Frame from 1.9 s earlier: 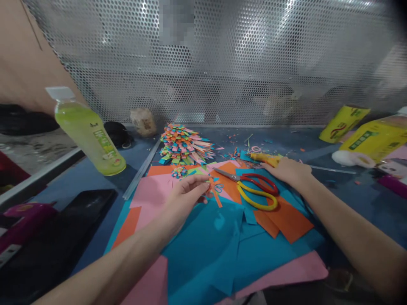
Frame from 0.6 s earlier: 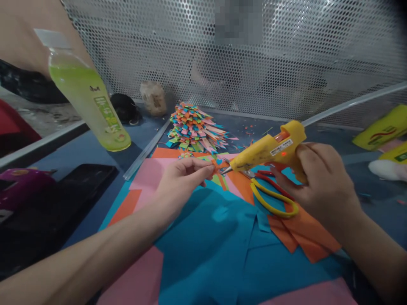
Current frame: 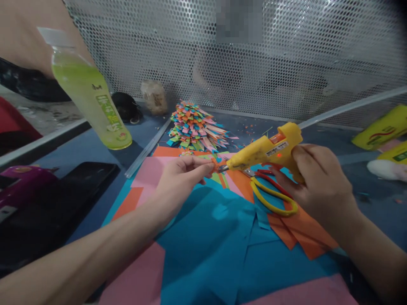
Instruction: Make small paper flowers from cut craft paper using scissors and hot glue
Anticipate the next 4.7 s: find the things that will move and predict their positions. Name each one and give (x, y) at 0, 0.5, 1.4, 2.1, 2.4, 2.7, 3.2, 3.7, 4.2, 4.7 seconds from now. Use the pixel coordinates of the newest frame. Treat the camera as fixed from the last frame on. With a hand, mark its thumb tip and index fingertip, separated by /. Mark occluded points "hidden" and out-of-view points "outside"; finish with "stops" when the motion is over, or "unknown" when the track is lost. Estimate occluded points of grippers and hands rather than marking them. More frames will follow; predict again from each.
yellow hot glue gun: (272, 150) (273, 150) (274, 148) (270, 151) (265, 155) (275, 138) (291, 150) (293, 159) stops
small orange, pink and blue paper flower: (218, 165) (217, 165) (216, 165) (216, 167) (212, 161) (208, 158) (214, 159) (226, 173) (240, 186) (241, 187)
left hand: (216, 166)/(214, 168) (216, 165)/(214, 168) (215, 164)/(212, 168) (215, 165)/(213, 169) (211, 158)/(207, 163) (204, 153)/(200, 157) (209, 155)/(205, 159) (224, 167)/(219, 175) (236, 180)/(231, 184) (235, 181)/(232, 184)
right hand: (272, 168)/(284, 145) (274, 168)/(284, 143) (277, 169)/(286, 144) (279, 169)/(283, 147) (273, 172)/(276, 152) (278, 158)/(283, 144) (287, 155)/(296, 156) (265, 166)/(267, 171) (246, 206)/(255, 207) (248, 203)/(262, 209)

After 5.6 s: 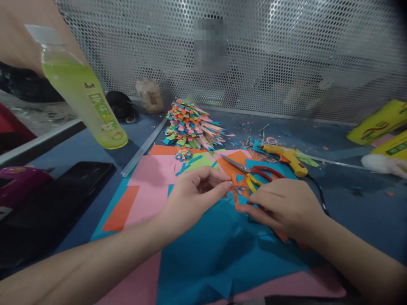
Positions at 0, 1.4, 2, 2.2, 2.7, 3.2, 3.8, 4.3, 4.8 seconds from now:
left hand: (234, 184)/(233, 184) (238, 193)/(233, 190) (237, 186)/(231, 189) (238, 188)/(233, 191) (236, 187)/(232, 193) (236, 186)/(232, 194) (234, 185)/(230, 187) (228, 179)/(227, 177) (230, 182)/(232, 181)
right hand: (241, 210)/(254, 209) (246, 199)/(258, 207) (252, 207)/(249, 206) (256, 212)/(246, 210) (256, 214)/(246, 216) (253, 211)/(242, 208) (268, 180)/(264, 180) (267, 162)/(268, 170) (257, 172)/(255, 167)

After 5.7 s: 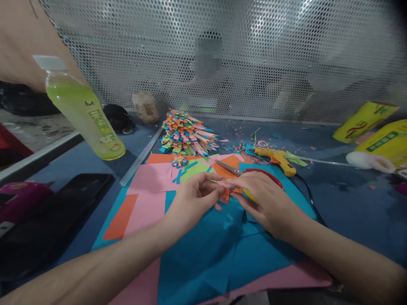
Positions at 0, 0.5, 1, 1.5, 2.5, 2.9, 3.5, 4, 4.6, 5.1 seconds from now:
red and yellow handled scissors: (240, 174) (240, 174) (240, 174) (240, 174) (247, 177) (253, 165) (247, 172) (246, 171) (247, 169) (248, 168)
small orange, pink and blue paper flower: (226, 192) (227, 193) (229, 191) (228, 193) (223, 185) (210, 172) (206, 169) (204, 167) stops
left hand: (227, 189)/(225, 182) (229, 191)/(227, 185) (231, 187)/(228, 185) (232, 197)/(227, 184) (223, 186)/(218, 175) (210, 171)/(206, 161) (202, 167)/(201, 162) (204, 163)/(200, 159) stops
right hand: (237, 195)/(227, 185) (237, 196)/(229, 186) (237, 196)/(228, 188) (240, 198)/(230, 190) (267, 191)/(262, 182) (249, 177)/(256, 169) (251, 183)/(250, 169) (251, 180)/(251, 168) (252, 178)/(251, 165) (254, 176)/(252, 164)

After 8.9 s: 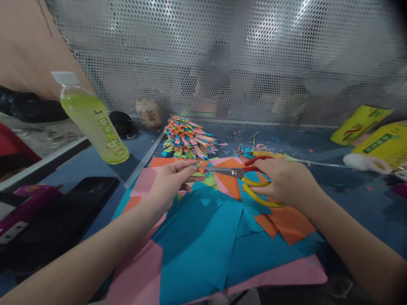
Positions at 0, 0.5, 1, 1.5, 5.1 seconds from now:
red and yellow handled scissors: (243, 175) (243, 174) (243, 174) (255, 168) (253, 178)
right hand: (250, 181)/(251, 169) (249, 181)/(252, 171) (249, 181)/(252, 171) (255, 173)/(266, 169) unknown

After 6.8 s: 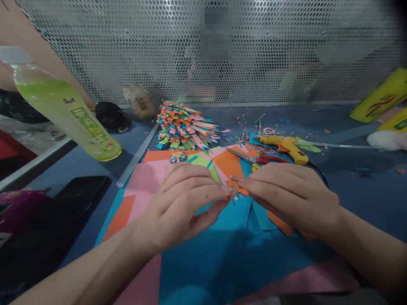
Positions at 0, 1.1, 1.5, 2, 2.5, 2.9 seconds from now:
left hand: (223, 199)/(230, 195) (221, 199)/(229, 198) (223, 198)/(233, 193) (221, 195)/(232, 193) (212, 187)/(217, 159) (223, 182)/(221, 163)
right hand: (259, 196)/(241, 189) (254, 195)/(239, 189) (253, 197)/(237, 191) (254, 196)/(236, 189) (241, 193)/(240, 199) (237, 194)/(236, 202)

